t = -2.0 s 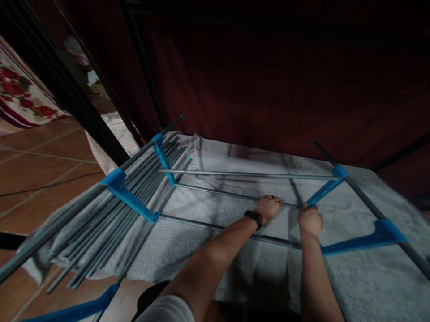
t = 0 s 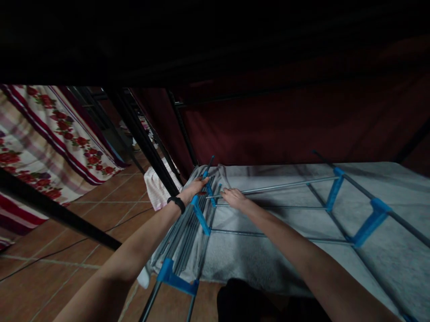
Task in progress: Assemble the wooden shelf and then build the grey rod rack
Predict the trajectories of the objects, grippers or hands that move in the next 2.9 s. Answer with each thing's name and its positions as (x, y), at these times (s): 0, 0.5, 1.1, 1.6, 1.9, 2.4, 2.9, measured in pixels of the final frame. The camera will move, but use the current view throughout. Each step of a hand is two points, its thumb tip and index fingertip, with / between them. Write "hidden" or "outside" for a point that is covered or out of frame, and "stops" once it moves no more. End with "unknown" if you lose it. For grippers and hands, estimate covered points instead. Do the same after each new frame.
grey metal rod: (269, 188) (270, 180) (273, 177) (274, 177) stops
right hand: (224, 198)/(223, 196) (229, 185)/(221, 184) (230, 181)/(220, 177) stops

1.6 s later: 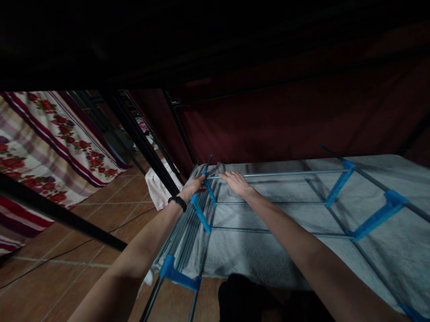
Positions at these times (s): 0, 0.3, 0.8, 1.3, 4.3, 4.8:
right hand: (229, 180)/(219, 176) (228, 179)/(219, 176) (229, 180)/(219, 176) (229, 179)/(218, 176) outside outside

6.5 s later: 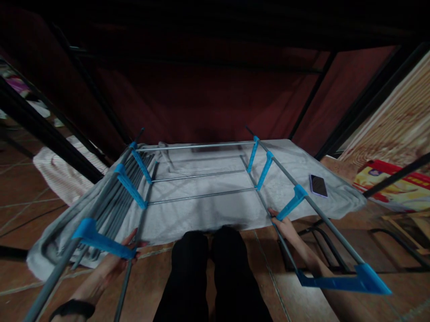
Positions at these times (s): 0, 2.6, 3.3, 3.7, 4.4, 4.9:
grey rod rack with blue connectors: (204, 196) (203, 197) (196, 200) (191, 202) (188, 203) (188, 203)
grey metal rod: (200, 175) (200, 175) (198, 176) (194, 176) stops
left hand: (140, 252)/(137, 231) (188, 177)/(192, 175) (228, 176)/(231, 173) (234, 171)/(237, 172) (235, 173)/(241, 171) (234, 172)/(241, 171)
right hand: (271, 219)/(267, 211) (233, 189)/(230, 187) (248, 176)/(253, 169) (249, 175)/(248, 168) (246, 169)/(246, 170) (245, 169)/(245, 171)

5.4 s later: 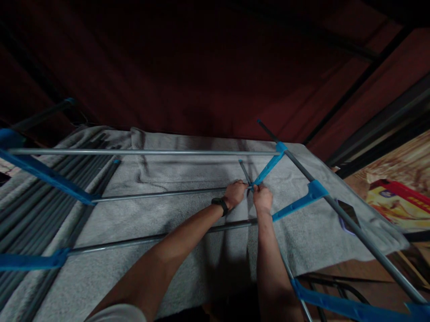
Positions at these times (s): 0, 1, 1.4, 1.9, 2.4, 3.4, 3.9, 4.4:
grey rod rack with blue connectors: (165, 236) (182, 235) (181, 241) (188, 236) (188, 237) (193, 234) (189, 229) (192, 229)
grey metal rod: (173, 192) (185, 195) (189, 197) stops
left hand: (241, 191)/(249, 190) (224, 200)/(230, 192) (12, 303)/outside (45, 285)/(56, 265) (53, 276)/(57, 268) (70, 255)/(72, 259) (77, 251)/(68, 263) (79, 249)/(66, 266)
right hand: (256, 186)/(256, 189) (251, 190)/(258, 190) (194, 218)/(190, 214) (165, 248)/(158, 248) (166, 250)/(156, 251) (171, 244)/(163, 249) (233, 235)/(228, 225) (278, 235)/(274, 215)

